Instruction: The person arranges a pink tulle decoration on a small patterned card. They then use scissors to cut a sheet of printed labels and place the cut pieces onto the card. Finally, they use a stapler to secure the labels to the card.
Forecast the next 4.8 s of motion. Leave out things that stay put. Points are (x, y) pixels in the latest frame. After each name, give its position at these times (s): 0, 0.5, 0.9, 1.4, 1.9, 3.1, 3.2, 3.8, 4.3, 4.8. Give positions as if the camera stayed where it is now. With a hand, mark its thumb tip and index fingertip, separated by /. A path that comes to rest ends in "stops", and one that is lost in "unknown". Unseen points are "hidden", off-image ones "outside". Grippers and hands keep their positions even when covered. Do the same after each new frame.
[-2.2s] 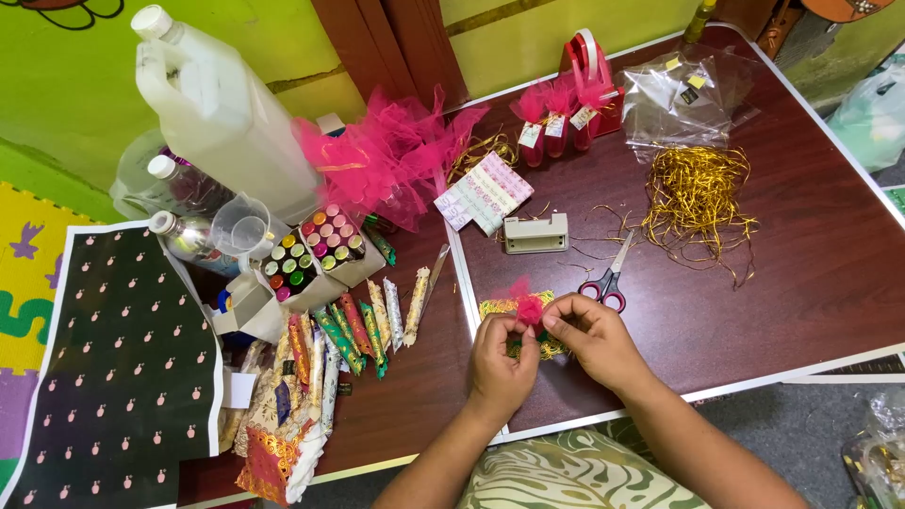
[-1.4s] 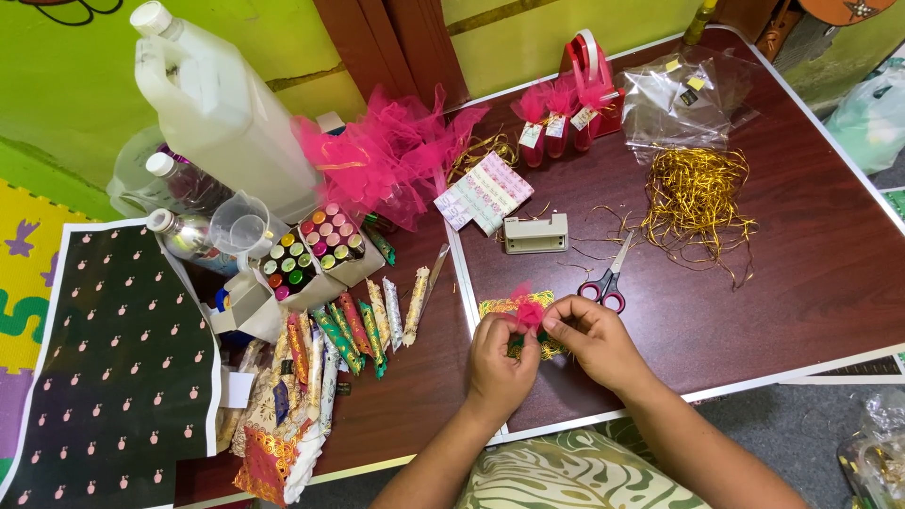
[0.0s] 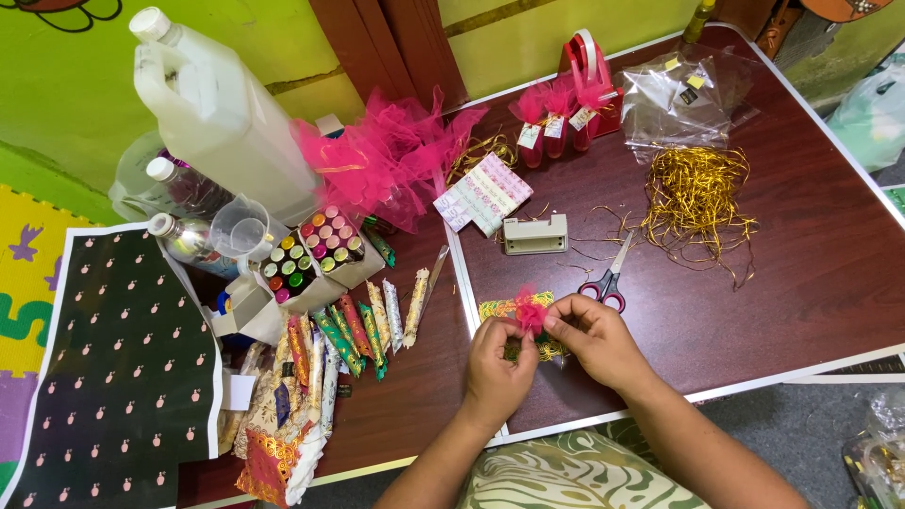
small bottle wrapped in pink tulle: (530, 315) (529, 313) (527, 316) (533, 320) (545, 321) (532, 341) (532, 342) (533, 333) (524, 337) (522, 327)
left hand: (527, 336)/(523, 342) (516, 325)/(515, 331) (499, 328)/(508, 328) (502, 321)/(510, 325) (539, 338)/(524, 309) (522, 341)/(521, 347) (523, 340)/(518, 352) (539, 336)/(521, 324) (548, 348)/(515, 329) (528, 328)/(524, 320)
right hand: (544, 322)/(542, 321) (547, 315)/(547, 317) (546, 316)/(546, 319) (550, 321)/(549, 322) (557, 318)/(551, 305) (540, 340)/(544, 333) (539, 338)/(542, 336) (543, 339)/(551, 326) (550, 330)/(542, 328) (545, 323)/(540, 331)

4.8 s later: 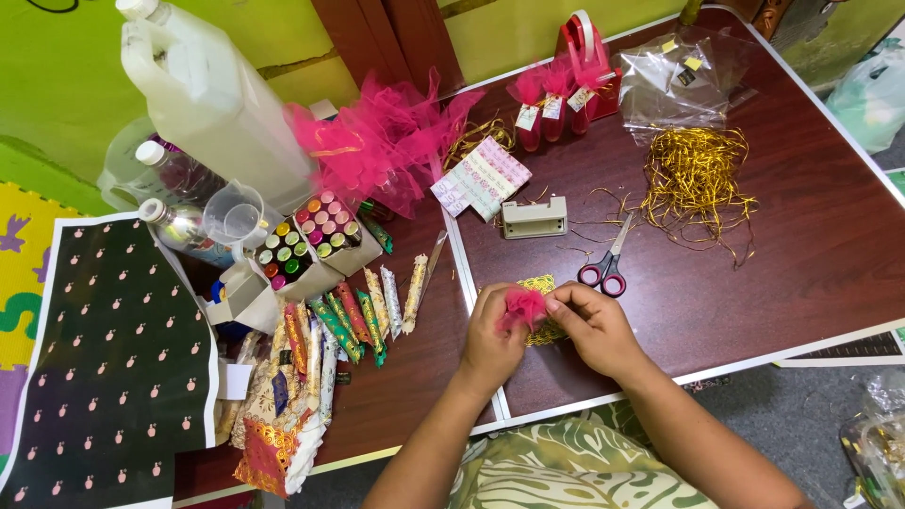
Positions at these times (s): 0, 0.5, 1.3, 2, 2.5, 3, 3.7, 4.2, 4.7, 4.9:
small bottle wrapped in pink tulle: (523, 308) (522, 298) (523, 302) (523, 303) (524, 302) (524, 301) (528, 313) (520, 311) (505, 305) (505, 304)
left hand: (529, 310)/(525, 301) (537, 314)/(521, 291) (525, 320)/(515, 315) (506, 310)/(509, 317) (503, 306)/(505, 318) (522, 313)/(524, 277) (518, 309)/(521, 301) (518, 310)/(518, 295) (518, 304)/(517, 295) (510, 299)/(517, 298)
right hand: (547, 304)/(541, 312) (544, 308)/(536, 310) (545, 310)/(541, 304) (544, 301)/(540, 302) (547, 305)/(544, 303) (534, 312)/(537, 298) (539, 315)/(536, 303) (534, 315)/(534, 294) (524, 322)/(524, 299) (523, 321)/(523, 300)

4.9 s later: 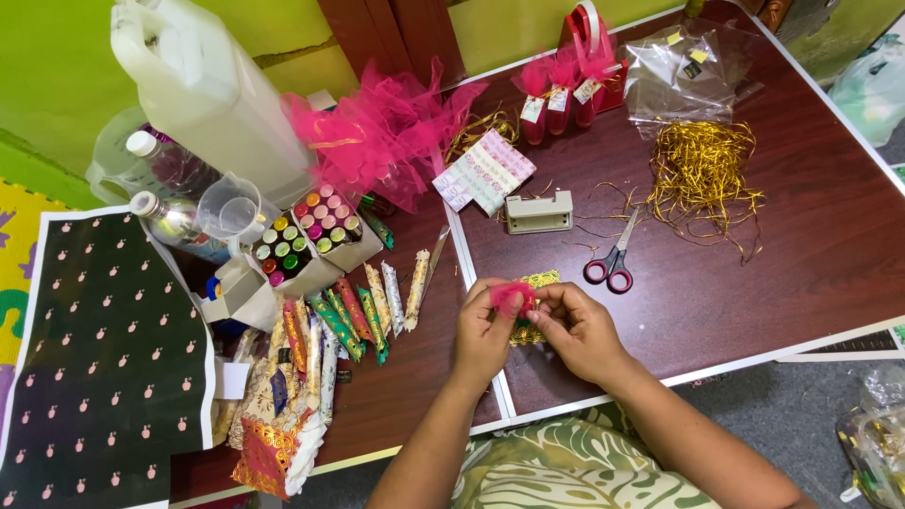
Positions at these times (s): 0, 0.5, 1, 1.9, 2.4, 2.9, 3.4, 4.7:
left hand: (520, 295)/(526, 294) (518, 293)/(525, 294) (529, 310)/(497, 321) (530, 318)/(514, 313) (508, 313)/(513, 311) (500, 305)/(503, 310) (497, 304)/(500, 313) (521, 306)/(492, 336)
right hand: (531, 317)/(532, 296) (541, 312)/(536, 297) (540, 300)/(534, 298) (534, 302)/(530, 298) (534, 301)/(530, 296) (535, 301)/(531, 301) (536, 301)/(533, 302) (541, 314)/(543, 326)

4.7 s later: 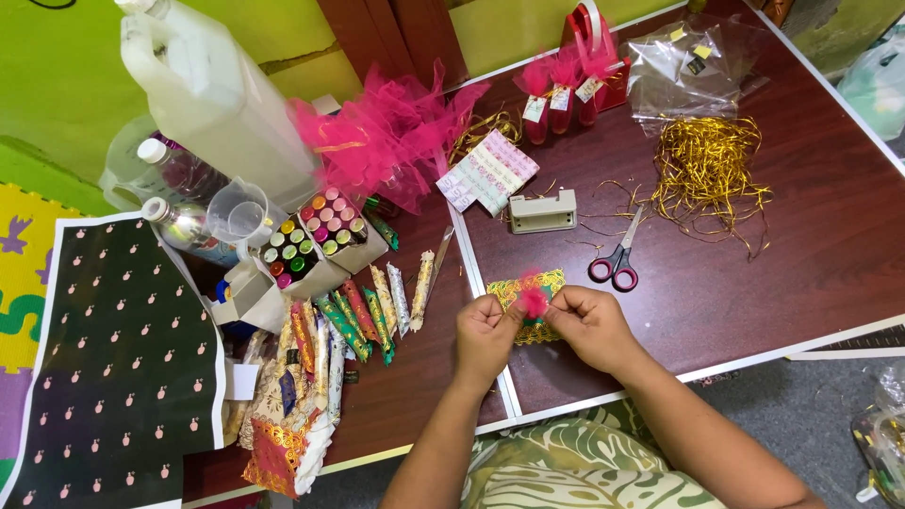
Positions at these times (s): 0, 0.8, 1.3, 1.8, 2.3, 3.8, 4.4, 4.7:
small bottle wrapped in pink tulle: (532, 301) (531, 303) (530, 303) (532, 305) (524, 276) stops
left hand: (525, 303)/(497, 333) (525, 299)/(499, 336) (508, 319)/(510, 330) (486, 320)/(488, 323) (496, 324)/(495, 328) (524, 288)/(517, 289) (524, 286)/(525, 284) (515, 281)/(526, 278)
right hand: (546, 311)/(547, 322) (553, 305)/(560, 320) (582, 289)/(557, 295) (531, 334)/(525, 294) (522, 309)/(524, 286) (535, 288)/(531, 277) (538, 285)/(533, 273) (546, 283)/(536, 274)

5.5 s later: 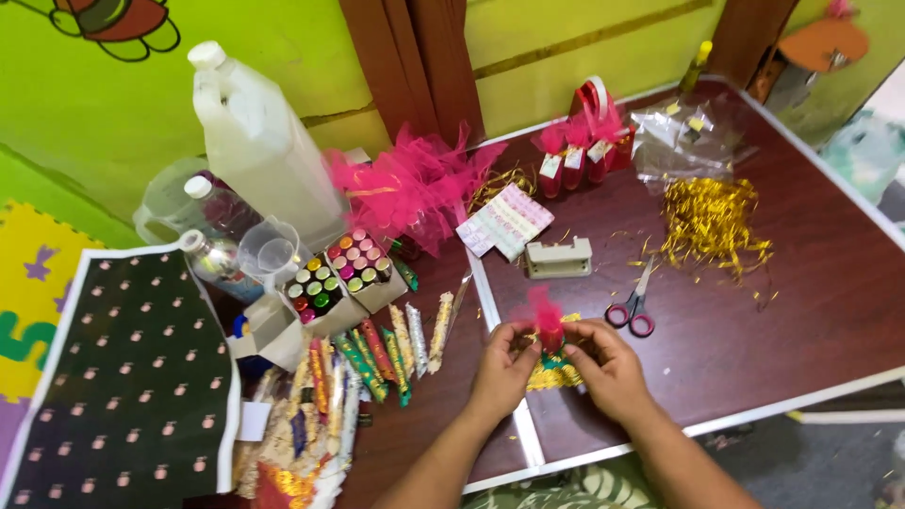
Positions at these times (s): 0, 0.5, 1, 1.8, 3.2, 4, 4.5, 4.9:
left hand: (539, 343)/(536, 327) (534, 348)/(532, 325) (534, 350)/(535, 342) (511, 344)/(517, 332) (541, 377)/(543, 373) (540, 369)/(545, 365) (519, 357)/(521, 348) (436, 330)/(430, 323)
right hand: (568, 348)/(564, 327) (566, 351)/(565, 330) (577, 348)/(577, 326) (609, 321)/(595, 312) (584, 346)/(582, 327) (591, 340)/(592, 321) stops

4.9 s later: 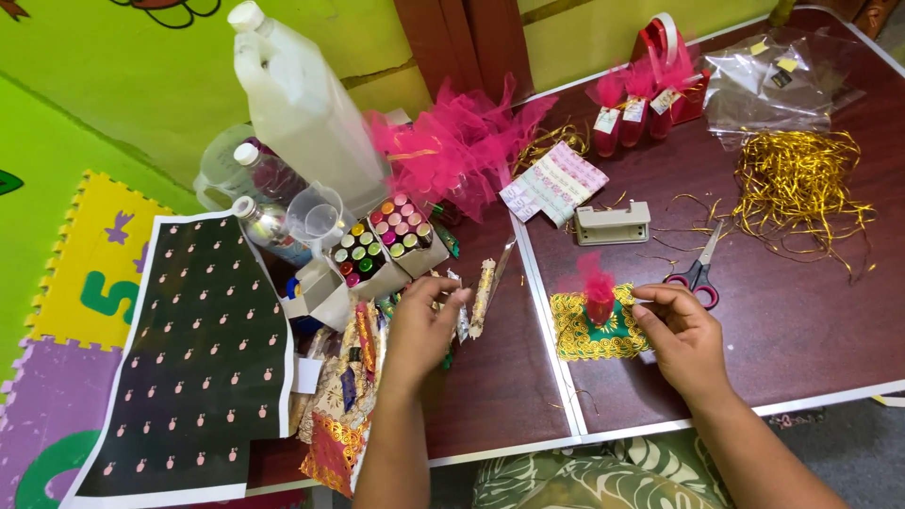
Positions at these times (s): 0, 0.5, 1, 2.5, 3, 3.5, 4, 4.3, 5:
sheet of printed labels: (556, 182) (556, 182) (556, 182) (558, 181) (553, 176) (557, 144) (532, 122) (518, 115) (518, 116)
scissors with red and black handles: (700, 267) (700, 267) (700, 267) (700, 267) (707, 270) (712, 295) (735, 279) (753, 242) (656, 151)
left hand: (468, 295)/(462, 289) (473, 299)/(477, 289) (493, 302)/(481, 282) (520, 195)/(496, 204) (518, 200)/(510, 204) (504, 166)/(490, 178) (476, 158)/(470, 164) (462, 158)/(459, 165) (457, 149)/(458, 152)
right hand: (634, 312)/(635, 292) (635, 308)/(632, 294) (632, 311)/(629, 294) (679, 330)/(690, 320) (685, 287)/(713, 306) (708, 327)/(742, 336) (760, 313)/(759, 309) (766, 288)/(744, 286) (638, 205)/(633, 168)

